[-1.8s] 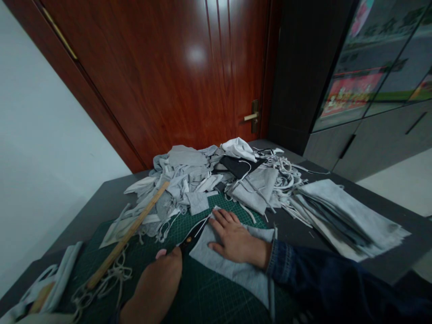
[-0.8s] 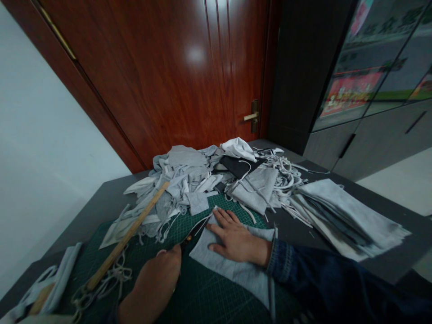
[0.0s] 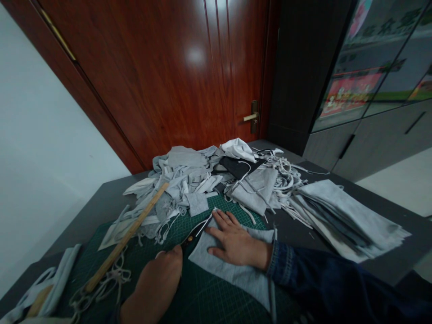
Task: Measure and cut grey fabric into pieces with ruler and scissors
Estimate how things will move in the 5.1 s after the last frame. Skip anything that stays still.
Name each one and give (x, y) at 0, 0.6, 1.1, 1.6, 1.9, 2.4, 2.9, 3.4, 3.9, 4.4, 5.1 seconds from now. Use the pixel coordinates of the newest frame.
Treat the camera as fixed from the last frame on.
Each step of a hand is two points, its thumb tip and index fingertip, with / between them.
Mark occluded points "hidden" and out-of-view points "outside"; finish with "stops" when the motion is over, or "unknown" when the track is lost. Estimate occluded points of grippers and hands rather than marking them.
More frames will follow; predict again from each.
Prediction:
black tailor scissors: (190, 239) (190, 238) (189, 239) (188, 241) (188, 241) (189, 238) (190, 237) (192, 235) (194, 232) (196, 230) hidden
grey fabric piece: (237, 268) (237, 268) (237, 268) (237, 268) (237, 268) (237, 268) (237, 268) (237, 268) (237, 268) (237, 268) (233, 260)
left hand: (169, 264)/(179, 258) (174, 264)/(182, 256) (170, 261)/(180, 257) (170, 267)/(182, 256) (168, 265)/(182, 254) (171, 263)/(182, 254) (173, 260)/(183, 256) (175, 256)/(183, 253) (179, 253)/(186, 248) (181, 252)/(188, 249) unknown
right hand: (209, 255)/(205, 231) (209, 255)/(205, 231) (209, 258)/(204, 230) (210, 248)/(209, 220) (210, 248)/(209, 220) (209, 249)/(208, 224) (210, 250)/(208, 226) (210, 249)/(208, 225) (210, 250)/(208, 225) (210, 250)/(208, 226) (223, 226)/(218, 212)

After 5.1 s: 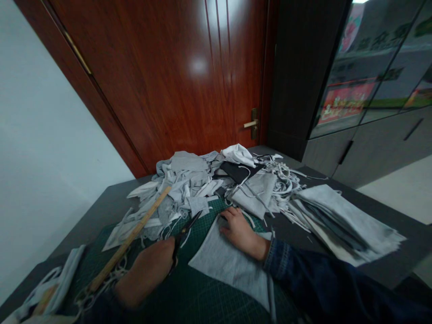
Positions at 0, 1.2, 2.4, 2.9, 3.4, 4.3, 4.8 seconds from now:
grey fabric piece: (233, 263) (217, 226) (222, 182) (230, 236) (239, 234) (232, 249) (237, 255)
right hand: (224, 229)/(219, 216) (221, 226)/(219, 213) (233, 193)/(229, 190) (229, 220)/(222, 222) (220, 257)/(207, 240) (209, 240)/(198, 233) (222, 242)/(207, 240)

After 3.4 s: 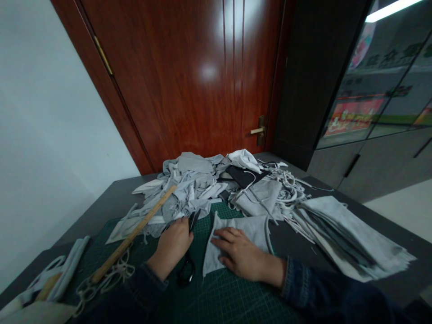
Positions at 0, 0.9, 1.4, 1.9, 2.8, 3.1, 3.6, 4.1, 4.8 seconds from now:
grey fabric piece: (242, 238) (234, 252) (238, 259) (235, 263) (240, 267) stops
wooden ruler: (138, 229) (138, 229) (138, 229) (138, 229) (140, 224) (140, 222) (193, 243) (200, 245) (209, 252)
left hand: (188, 230)/(189, 226) (196, 241)/(205, 231) (204, 248)/(209, 249) (194, 250)/(199, 250) unknown
right hand: (221, 260)/(210, 242) (211, 241)/(201, 234) (225, 244)/(209, 241) (213, 243)/(202, 231) (202, 261)/(206, 230) (202, 260)/(206, 229) (202, 257)/(208, 225) (212, 254)/(210, 220) (228, 234)/(224, 211)

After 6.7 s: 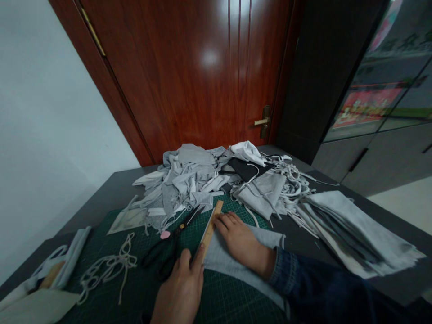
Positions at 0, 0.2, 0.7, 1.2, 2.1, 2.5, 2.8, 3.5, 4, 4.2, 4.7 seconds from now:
wooden ruler: (203, 249) (201, 252) (198, 266) (199, 266) (202, 249) (202, 249) (198, 265) (196, 265) (197, 262) (198, 258) (198, 257)
pink tailor's chalk: (165, 235) (165, 235) (165, 235) (165, 235) (165, 235) (165, 235) (165, 235) (160, 233) (211, 206) (218, 203) (220, 200)
left hand: (193, 268)/(203, 246) (193, 269)/(203, 247) (190, 259)/(194, 264) (189, 258)/(193, 262) (197, 269)/(210, 251) (196, 268)/(207, 250) (183, 248)/(190, 242) (164, 233)/(166, 233) (207, 207)/(208, 209) (211, 205)/(213, 207) (211, 204)/(213, 205)

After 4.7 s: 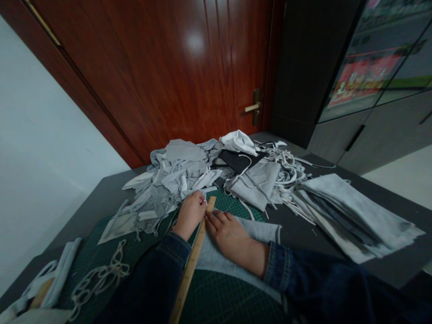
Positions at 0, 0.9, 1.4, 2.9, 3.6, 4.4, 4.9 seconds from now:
wooden ruler: (193, 257) (192, 258) (193, 258) (191, 262) (190, 268) stops
pink tailor's chalk: (203, 202) (203, 205) (203, 208) (198, 222) (194, 236) (184, 253) (155, 237)
left hand: (204, 202)/(205, 203) (201, 204)/(204, 206) (203, 206)/(204, 209) (195, 221)/(198, 224) (191, 234)/(194, 238) (185, 257)/(186, 260) (157, 234)/(160, 236)
right hand: (212, 232)/(204, 220) (211, 231)/(204, 219) (211, 231)/(204, 219) (211, 232)/(204, 219) (200, 243)/(205, 220) stops

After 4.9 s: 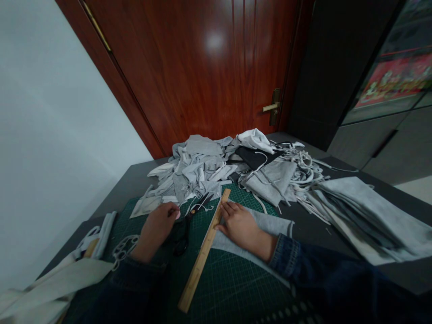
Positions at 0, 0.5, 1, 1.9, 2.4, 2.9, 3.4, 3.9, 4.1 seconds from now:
black tailor scissors: (189, 217) (189, 217) (189, 217) (188, 220) (186, 229) (170, 234) (168, 216) (174, 243) (178, 246)
grey fabric piece: (251, 246) (251, 246) (251, 246) (251, 246) (249, 238) (252, 234) stops
wooden ruler: (206, 248) (208, 241) (202, 230) (170, 207) stops
thin grey fabric strip: (203, 206) (203, 206) (203, 206) (203, 206) (199, 211) (195, 215) stops
left hand: (178, 214)/(180, 216) (206, 249)/(202, 246) (196, 238)/(197, 227) (178, 244)/(179, 231) (174, 254)/(182, 231) (164, 255)/(176, 248) (166, 223)/(178, 223) (156, 271)/(169, 259) (154, 279)/(172, 257)
right hand: (215, 227)/(219, 208) (218, 225)/(218, 207) (227, 220)/(224, 206) (223, 226)/(212, 216) (221, 223)/(214, 210) (224, 217)/(221, 202) (224, 217)/(221, 201) (221, 221)/(221, 202) (221, 221)/(221, 201)

